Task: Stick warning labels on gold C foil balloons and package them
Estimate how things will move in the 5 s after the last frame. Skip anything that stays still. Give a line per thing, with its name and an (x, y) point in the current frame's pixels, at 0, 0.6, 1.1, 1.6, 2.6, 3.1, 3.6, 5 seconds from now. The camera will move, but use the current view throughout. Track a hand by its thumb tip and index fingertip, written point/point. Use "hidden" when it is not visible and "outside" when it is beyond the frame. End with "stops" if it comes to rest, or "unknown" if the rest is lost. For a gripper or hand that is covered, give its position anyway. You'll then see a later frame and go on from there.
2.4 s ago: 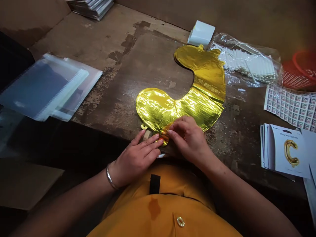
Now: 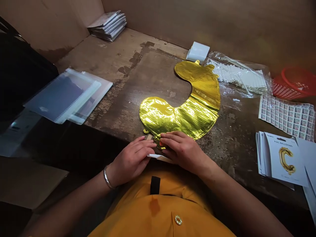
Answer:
sheet of CE warning labels: (158, 157) (167, 157) (170, 158) (169, 156) (172, 158) (174, 160) (184, 163) (172, 161)
gold C foil balloon: (192, 113) (192, 110) (191, 110) (204, 76) (203, 83) stops
left hand: (148, 156)/(154, 156) (154, 151)/(161, 151) (165, 149)/(168, 148) (162, 148)/(168, 149) (157, 141)/(156, 139) (158, 143)/(156, 143) (176, 164)/(175, 145) (153, 149)/(150, 153)
right hand: (162, 149)/(158, 143) (169, 125)/(176, 137) (177, 136)/(180, 119) (224, 72)/(220, 79) (211, 166)/(205, 165) (201, 158)/(200, 158) (203, 163)/(199, 167) (196, 162)/(197, 164)

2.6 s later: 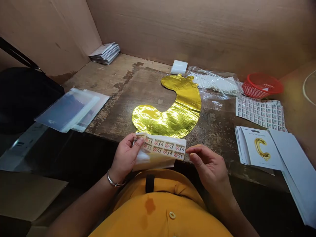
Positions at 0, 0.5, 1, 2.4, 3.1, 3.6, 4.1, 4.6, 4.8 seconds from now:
sheet of CE warning labels: (158, 151) (161, 153) (166, 152) (159, 154) (156, 153) (165, 161) (161, 164) stops
left hand: (146, 138)/(146, 138) (146, 139)/(146, 142) (160, 153)/(158, 138) (143, 145)/(141, 150) (136, 140)/(133, 141) (163, 155)/(161, 158) stops
right hand: (188, 153)/(185, 154) (182, 149)/(182, 150) (182, 151)/(179, 155) (178, 153)/(181, 156) (177, 152)/(177, 155) (168, 156)/(169, 159) (170, 153)/(167, 148) (169, 160)/(163, 157) (169, 156)/(165, 153)

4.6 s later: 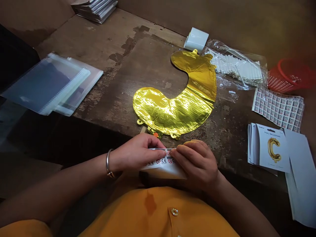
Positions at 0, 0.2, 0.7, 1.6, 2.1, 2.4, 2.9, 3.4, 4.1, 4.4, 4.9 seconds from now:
sheet of CE warning labels: (164, 165) (165, 166) (165, 166) (167, 166) (167, 166) (167, 166) (168, 169) (167, 171) (163, 169) (158, 152) (120, 144)
left hand: (169, 155)/(165, 159) (168, 155)/(166, 158) (170, 156)/(166, 159) (171, 155)/(167, 158) (170, 155)/(166, 160) (170, 157)/(168, 161) (171, 158)/(167, 162) (173, 159)/(167, 164) (165, 158)/(163, 161) (152, 150)/(153, 154) (152, 149)/(152, 151)
right hand: (177, 159)/(170, 156) (177, 154)/(174, 152) (177, 158)/(172, 154) (179, 157)/(175, 152) (176, 157)/(174, 150) (176, 156)/(173, 153) (176, 158)/(172, 155) (178, 161)/(174, 155) (182, 165)/(176, 162) (182, 123)/(182, 124) (165, 123)/(165, 125)

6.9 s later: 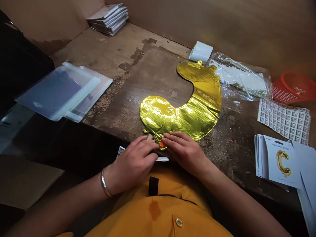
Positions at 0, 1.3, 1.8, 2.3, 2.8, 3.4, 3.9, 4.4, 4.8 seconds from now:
sheet of CE warning labels: (159, 159) (167, 157) (167, 157) (170, 163) (156, 173) (153, 174) (153, 173) (167, 159) (162, 159)
gold C foil balloon: (192, 114) (185, 97) (201, 87) (203, 83) stops
left hand: (155, 157)/(156, 160) (164, 153)/(164, 155) (164, 153)/(167, 155) (168, 158)/(167, 159) (169, 162)/(166, 166) (170, 162)/(166, 166) (169, 163)/(165, 165) (156, 157)/(158, 160) (154, 155)/(155, 158)
right hand: (167, 150)/(160, 143) (201, 101)/(199, 105) (209, 94)/(208, 95) (177, 157)/(176, 159) (176, 157)/(173, 153) (175, 165)/(169, 162) (175, 164)/(169, 162) (184, 132)/(184, 133) (173, 132)/(172, 134)

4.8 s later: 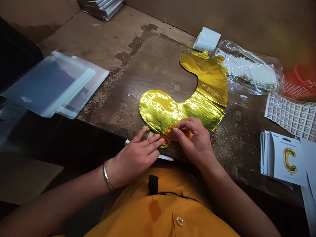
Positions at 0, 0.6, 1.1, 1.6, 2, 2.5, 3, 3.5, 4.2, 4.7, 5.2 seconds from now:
sheet of CE warning labels: (164, 157) (164, 158) (164, 158) (164, 158) (159, 156) (159, 156) (174, 160) (171, 156) (171, 157) (171, 155) (175, 159)
gold C foil balloon: (196, 108) (196, 108) (196, 108) (196, 108) (196, 108) (196, 108) (197, 109) (195, 109) (204, 79) (209, 76) (210, 75)
left hand: (155, 153)/(157, 156) (155, 154)/(158, 155) (156, 153)/(157, 155) (157, 153)/(158, 155) (150, 153)/(151, 155) (150, 151)/(152, 153) (164, 152)/(165, 152) (163, 150)/(161, 152) (162, 150)/(166, 153) (161, 150)/(165, 153) (169, 155)/(170, 158)
right hand: (175, 129)/(175, 132) (172, 131)/(171, 134) (169, 131)/(169, 134) (176, 130)/(174, 125) (168, 143)/(161, 139) (169, 138)/(164, 139) (176, 116)/(180, 128) (177, 140)/(175, 124) (216, 83)/(217, 88) (230, 67)/(230, 67) (186, 147)/(183, 140)

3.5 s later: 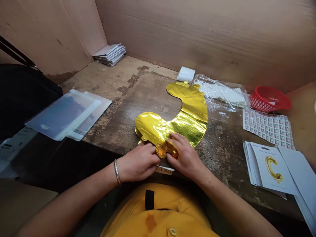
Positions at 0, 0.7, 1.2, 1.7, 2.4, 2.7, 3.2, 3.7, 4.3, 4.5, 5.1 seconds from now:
sheet of CE warning labels: (163, 170) (163, 170) (163, 169) (163, 170) (154, 176) (152, 178) (149, 180) (148, 180) (149, 179) (149, 179) (159, 172)
gold C foil balloon: (180, 126) (186, 103) (191, 99) (189, 101) stops
left hand: (156, 165)/(155, 167) (155, 165)/(159, 167) (154, 165)/(158, 167) (159, 167)/(160, 171) (156, 168)/(156, 170) (158, 171)/(158, 172) (159, 169)/(156, 173) (158, 170)/(155, 173) (157, 168)/(154, 171) (158, 168)/(155, 171) (150, 170)/(152, 171)
right hand: (168, 155)/(165, 140) (193, 106)/(195, 110) (203, 94)/(204, 94) (171, 159)/(169, 153) (172, 167)/(172, 164) (165, 168)/(162, 164) (166, 173)/(160, 169) (167, 170)/(161, 165) (166, 168)/(162, 164) (167, 171)/(161, 168) (171, 147)/(171, 149)

